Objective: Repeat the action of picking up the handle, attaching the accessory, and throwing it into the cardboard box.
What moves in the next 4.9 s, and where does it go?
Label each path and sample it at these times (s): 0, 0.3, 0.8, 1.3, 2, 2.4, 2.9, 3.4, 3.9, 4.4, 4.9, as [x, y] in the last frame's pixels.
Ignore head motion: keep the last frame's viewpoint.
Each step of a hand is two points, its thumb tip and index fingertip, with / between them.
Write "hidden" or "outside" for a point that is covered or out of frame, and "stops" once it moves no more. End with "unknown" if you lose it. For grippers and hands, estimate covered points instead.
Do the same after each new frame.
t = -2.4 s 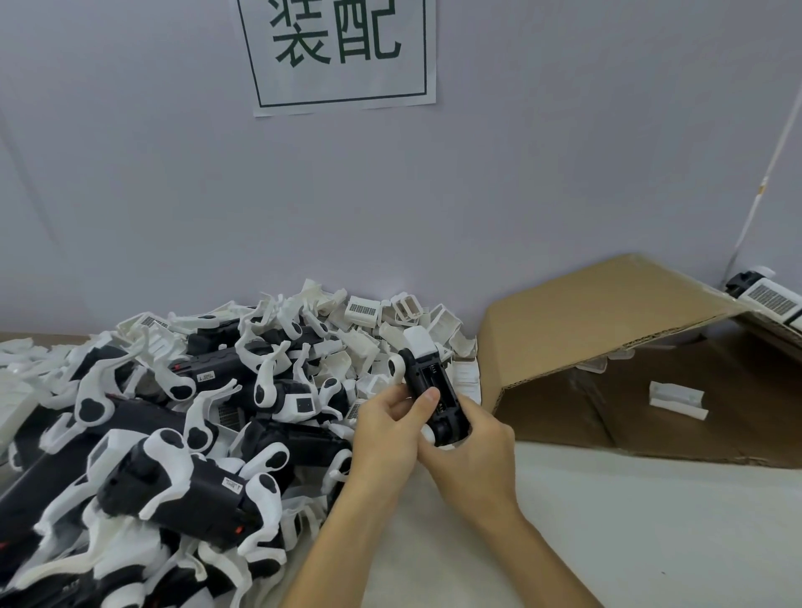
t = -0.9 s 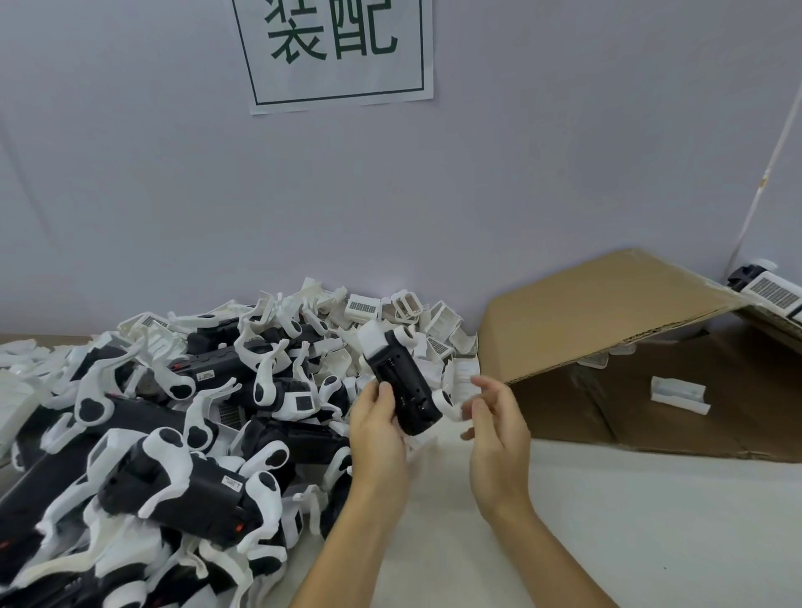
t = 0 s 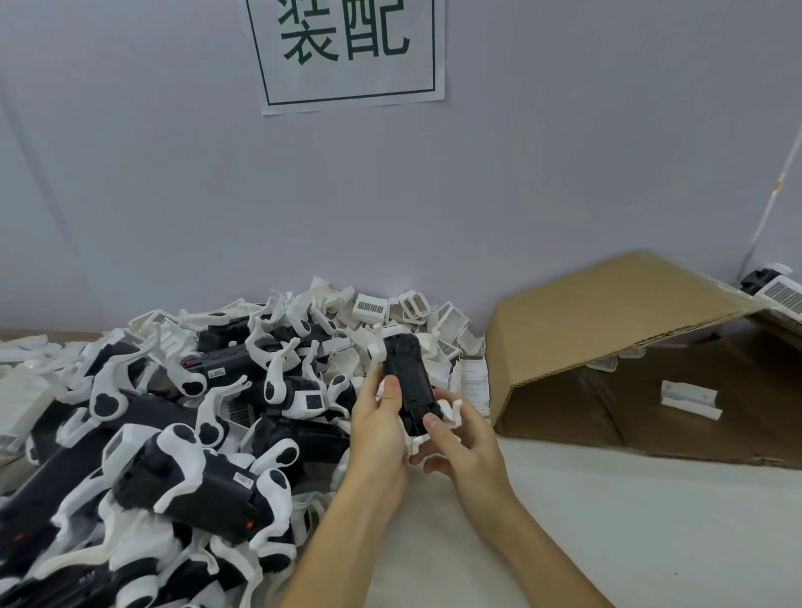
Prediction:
black and white robot dog toy: [410, 382] [416, 387] [420, 385] [420, 392] [413, 379] [421, 373] [393, 378] [396, 380] [431, 388] [437, 394] [430, 394]
white vented plastic cover: hidden hidden hidden hidden hidden [427, 439] [431, 438] [471, 408] [478, 385] [448, 385] [430, 391]
left hand: [388, 377]/[398, 361] [396, 379]/[400, 359] [399, 379]/[413, 358] [402, 384]/[409, 364] [395, 374]/[407, 371] [416, 364]/[434, 378] [382, 363]/[403, 370] [392, 366]/[415, 371] [438, 388]/[444, 376] [409, 367]/[451, 369] [428, 366]/[449, 370]
right hand: [420, 418]/[422, 394] [422, 427]/[418, 402] [422, 433]/[418, 400] [419, 433]/[411, 402] [423, 419]/[413, 415] [445, 416]/[453, 384] [430, 441]/[427, 412] [441, 393]/[455, 393] [456, 406]/[452, 335] [417, 379]/[438, 371] [429, 377]/[435, 392]

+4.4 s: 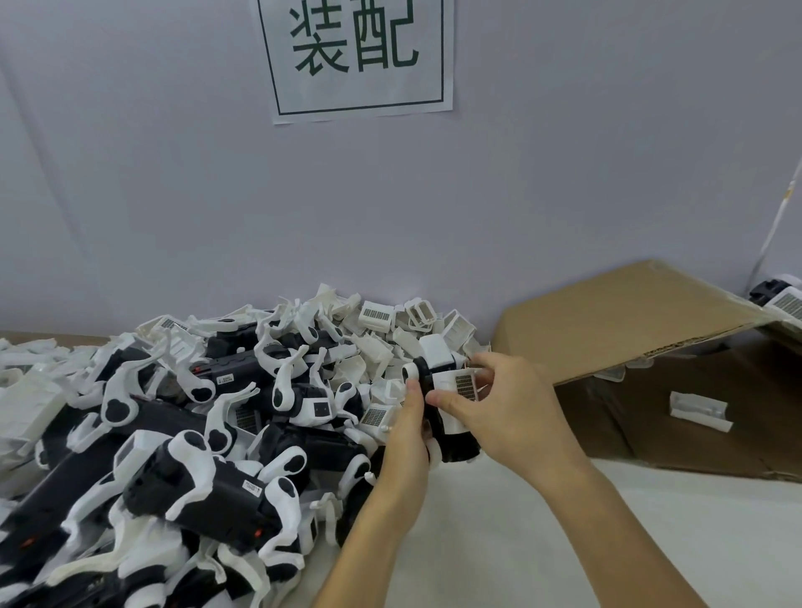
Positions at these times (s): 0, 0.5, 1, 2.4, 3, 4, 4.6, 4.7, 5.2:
black and white robot dog toy: [445, 404] [438, 403] [451, 403] [446, 395] [443, 394] [419, 394] [406, 388] [410, 387] [465, 369]
white vented plastic cover: [456, 395] [438, 400] [452, 402] [445, 391] [442, 392] hidden [406, 385] [410, 385] [469, 358]
left hand: [417, 376]/[458, 378] [437, 376]/[456, 379] [434, 376]/[468, 390] [442, 393]/[455, 383] [436, 391]/[455, 382] [420, 380]/[436, 383] [416, 373]/[385, 359] [406, 363]/[403, 357] [428, 370]/[408, 345]
right hand: [426, 388]/[446, 380] [437, 386]/[443, 401] [451, 377]/[429, 382] [456, 388]/[433, 388] [450, 389]/[431, 384] [491, 364]/[467, 360] [407, 432]/[412, 365] [415, 417]/[415, 367] [493, 364]/[493, 407]

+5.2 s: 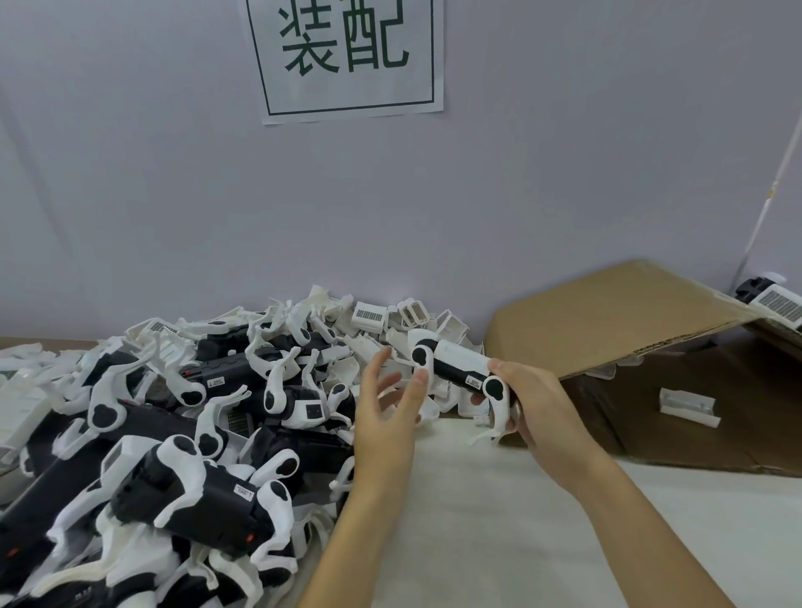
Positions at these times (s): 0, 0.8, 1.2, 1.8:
black and white robot dog toy: [457, 369] [437, 386] [450, 398] [736, 270]
white vented plastic cover: [461, 357] [442, 374] [456, 386] [732, 282]
left hand: [421, 370]/[400, 345] [409, 376]/[406, 368] [411, 371]/[404, 361] [386, 370]/[394, 351]
right hand: [485, 363]/[486, 406] [459, 382]/[440, 377] [467, 405]/[462, 431] [547, 275]/[513, 295]

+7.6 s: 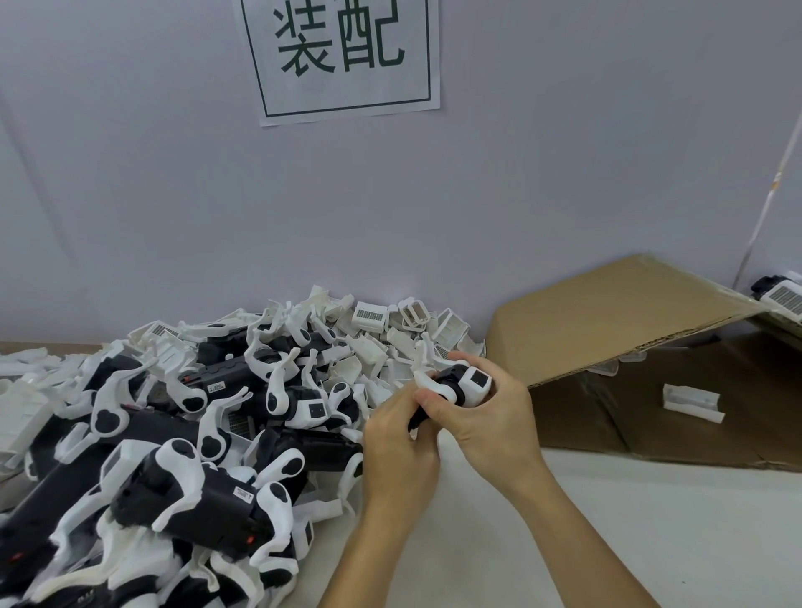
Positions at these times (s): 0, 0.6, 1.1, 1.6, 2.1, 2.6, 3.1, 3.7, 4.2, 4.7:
black and white robot dog toy: hidden hidden hidden [404, 409] [425, 425] [422, 426] [394, 416] [402, 394] [398, 390] [398, 388]

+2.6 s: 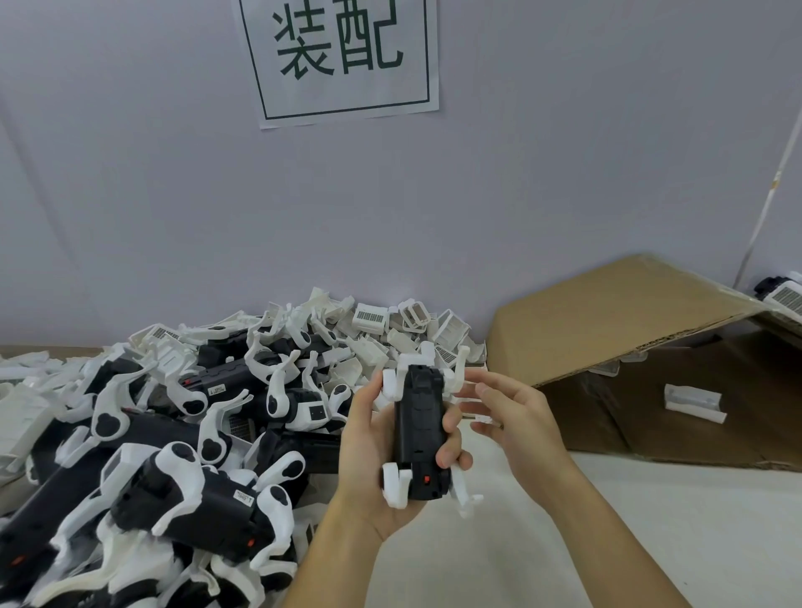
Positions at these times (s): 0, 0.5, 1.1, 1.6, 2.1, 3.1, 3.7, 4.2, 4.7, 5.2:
black and white robot dog toy: [422, 427] [395, 418] [403, 395] [398, 392] [399, 389] [406, 385] [391, 384] [391, 387] [413, 389] [426, 396]
white vented plastic cover: [423, 458] [423, 458] [423, 458] [423, 458] [423, 458] [423, 458] [423, 458] [426, 445] [468, 387] [447, 392]
left hand: [398, 370]/[456, 399] [351, 370]/[410, 382] [405, 391]/[414, 383] [400, 394]/[406, 374] [405, 395]/[406, 372] [405, 389]/[410, 371] [388, 379]/[404, 386] [387, 380]/[402, 381] [420, 394]/[423, 385] [419, 388]/[427, 374]
right hand: [477, 385]/[459, 374] [438, 494]/[417, 469] [410, 441]/[400, 416] [406, 430]/[392, 396] [406, 423]/[394, 403] [415, 423]/[409, 399] [423, 437]/[410, 406] [417, 454]/[427, 418] [447, 394]/[470, 362] [422, 379]/[445, 359]

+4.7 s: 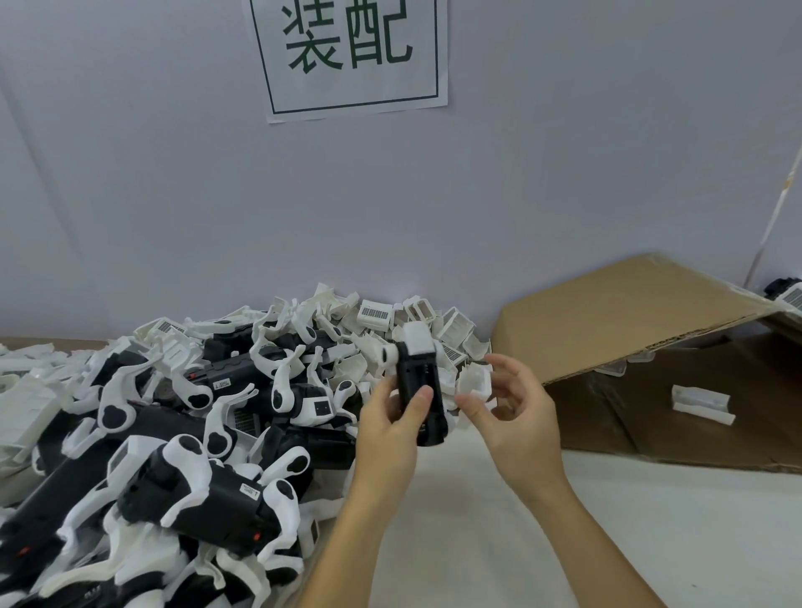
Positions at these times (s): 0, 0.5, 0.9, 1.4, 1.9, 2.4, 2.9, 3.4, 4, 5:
black and white robot dog toy: [420, 386] [433, 392] [427, 391] [427, 393] [428, 401] [430, 401] [437, 391] [426, 385] [410, 384] [498, 303]
white vented plastic cover: [475, 385] [454, 389] [433, 393] [426, 392] [429, 404] [429, 402] [435, 390] [423, 381] [409, 379] hidden
left hand: [426, 391]/[429, 382] [425, 385]/[434, 371] [412, 384]/[433, 367] [416, 375]/[440, 372] [416, 372]/[443, 379] [413, 372]/[445, 380] [422, 379]/[443, 374] [418, 381]/[435, 371] [419, 387]/[413, 378] [389, 395]/[403, 385]
right hand: [454, 391]/[477, 360] [429, 376]/[452, 357] [436, 392]/[430, 381] [445, 375]/[424, 383] [436, 372]/[413, 389] [437, 364]/[411, 391] [443, 363]/[416, 385] [434, 373]/[414, 375] [428, 380]/[437, 376] [524, 297]/[499, 283]

